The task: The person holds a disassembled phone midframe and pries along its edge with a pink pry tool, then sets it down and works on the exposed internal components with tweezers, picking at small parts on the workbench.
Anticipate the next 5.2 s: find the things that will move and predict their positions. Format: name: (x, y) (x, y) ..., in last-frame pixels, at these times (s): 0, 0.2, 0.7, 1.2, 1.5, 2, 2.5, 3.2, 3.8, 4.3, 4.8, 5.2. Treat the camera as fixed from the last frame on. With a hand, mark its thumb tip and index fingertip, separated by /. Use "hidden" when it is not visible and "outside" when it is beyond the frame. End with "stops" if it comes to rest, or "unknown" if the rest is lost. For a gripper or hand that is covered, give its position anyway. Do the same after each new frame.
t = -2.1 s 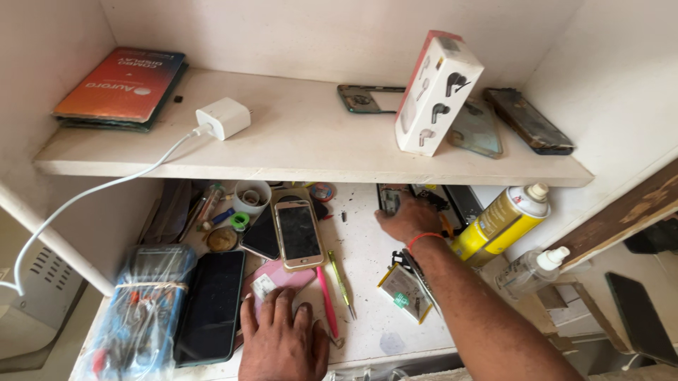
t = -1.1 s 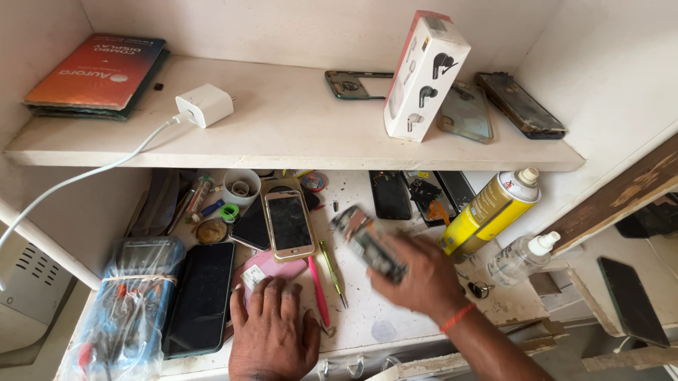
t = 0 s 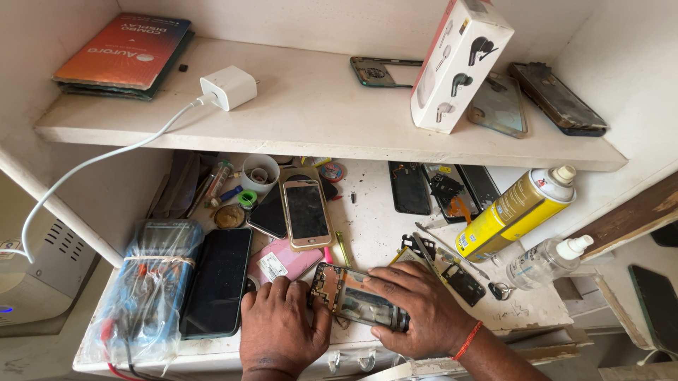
disassembled phone midframe: (358, 298) (361, 298) (361, 298) (361, 298) (361, 298) (364, 311) (364, 310) (366, 308) (343, 289) (343, 289) (342, 288) (364, 308)
right hand: (379, 331)/(370, 283) (390, 250)/(388, 233) (381, 186)/(380, 186) (382, 185)/(378, 189) (352, 202)/(354, 201) (324, 281)/(326, 279) (326, 281)/(320, 279) (329, 282)/(319, 279) (343, 294)/(326, 284) (345, 293)/(328, 285) (346, 293)/(327, 286) (329, 279)/(325, 275)

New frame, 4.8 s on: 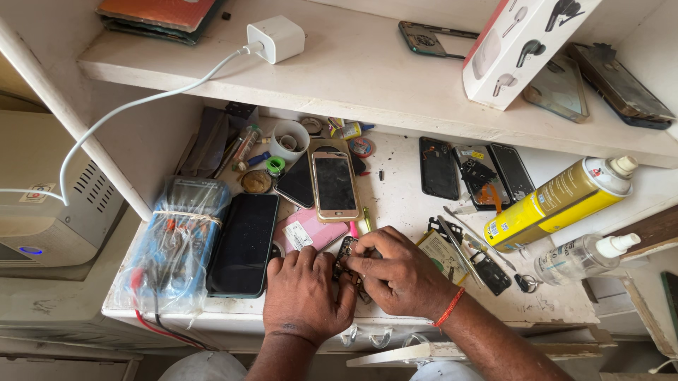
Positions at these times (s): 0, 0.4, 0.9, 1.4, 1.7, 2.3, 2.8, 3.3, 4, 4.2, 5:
disassembled phone midframe: (364, 268) (385, 290) (385, 288) (385, 288) (386, 289) (386, 290) (386, 290) (385, 288) (386, 289) (386, 291) (384, 279)
right hand: (369, 273)/(351, 264) (353, 257)/(349, 252) (346, 257)/(339, 252) (349, 255)/(342, 253) (350, 255)/(343, 251) (349, 256)/(343, 252) (346, 257)/(342, 251) (351, 253)/(345, 247) (350, 253)/(345, 249) (352, 251)/(350, 245) (410, 290)/(415, 276)

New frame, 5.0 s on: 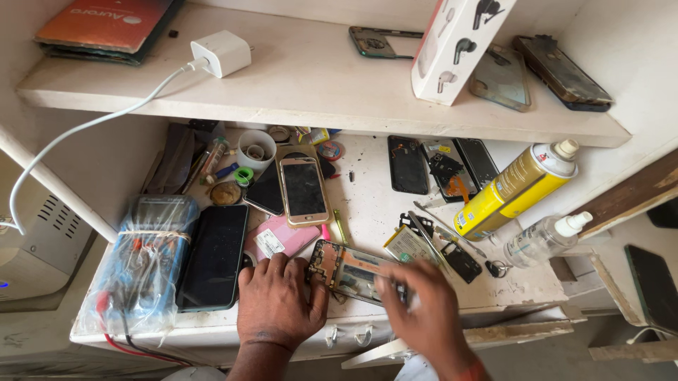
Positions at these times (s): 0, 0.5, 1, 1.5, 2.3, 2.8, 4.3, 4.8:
disassembled phone midframe: (358, 274) (358, 274) (358, 274) (339, 276) stops
yellow-green precision screwdriver: (340, 225) (341, 207) (357, 231) (354, 235) stops
right hand: (379, 284)/(383, 270) (343, 219)/(356, 226) (357, 236)/(365, 216) (349, 243)/(359, 225) stops

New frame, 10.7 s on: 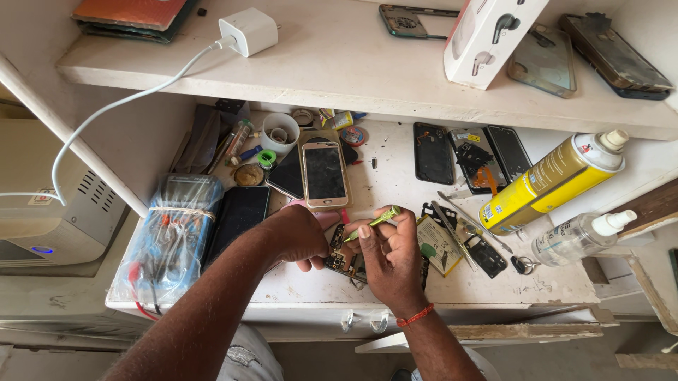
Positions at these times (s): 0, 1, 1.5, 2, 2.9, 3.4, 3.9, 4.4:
disassembled phone midframe: (358, 264) (359, 263) (361, 263) (357, 263) (353, 262) (366, 271) stops
yellow-green precision screwdriver: (371, 224) (373, 225) (377, 225) (371, 225) (368, 225) (351, 210) (342, 223) (340, 224)
left hand: (323, 254)/(333, 224) (326, 251)/(333, 241) (329, 250)/(324, 259) (330, 248)/(321, 257) (328, 262)/(322, 261) (327, 261)/(338, 238) (325, 261)/(339, 228) (325, 266)/(326, 257)
right hand: (363, 230)/(375, 215) (366, 229)/(378, 216) (372, 229)/(383, 216) (364, 228)/(378, 217) (357, 232)/(369, 218) (340, 229)/(354, 177) (333, 235)/(325, 200) (336, 236)/(318, 209)

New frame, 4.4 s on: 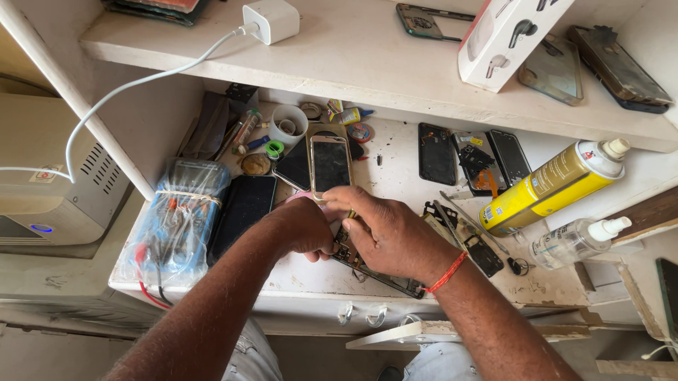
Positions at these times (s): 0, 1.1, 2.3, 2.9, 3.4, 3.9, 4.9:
disassembled phone midframe: (371, 269) (370, 269) (374, 267) (383, 264) (383, 264) (377, 266) (433, 147)
yellow-green precision screwdriver: (352, 215) (357, 214) (367, 213) (420, 192) (399, 208) (407, 215) (407, 215)
left hand: (328, 257)/(329, 249) (333, 256)/(329, 256) (332, 254)/(327, 256) (323, 232)/(318, 233) (326, 247)/(323, 231) (325, 247)/(321, 230) (363, 276)/(333, 261)
right hand: (344, 227)/(329, 200) (348, 226)/(341, 186) (352, 226)/(359, 188) (421, 205)/(422, 183) (395, 228)/(394, 210) (379, 298)/(381, 244) (421, 162)/(430, 147)

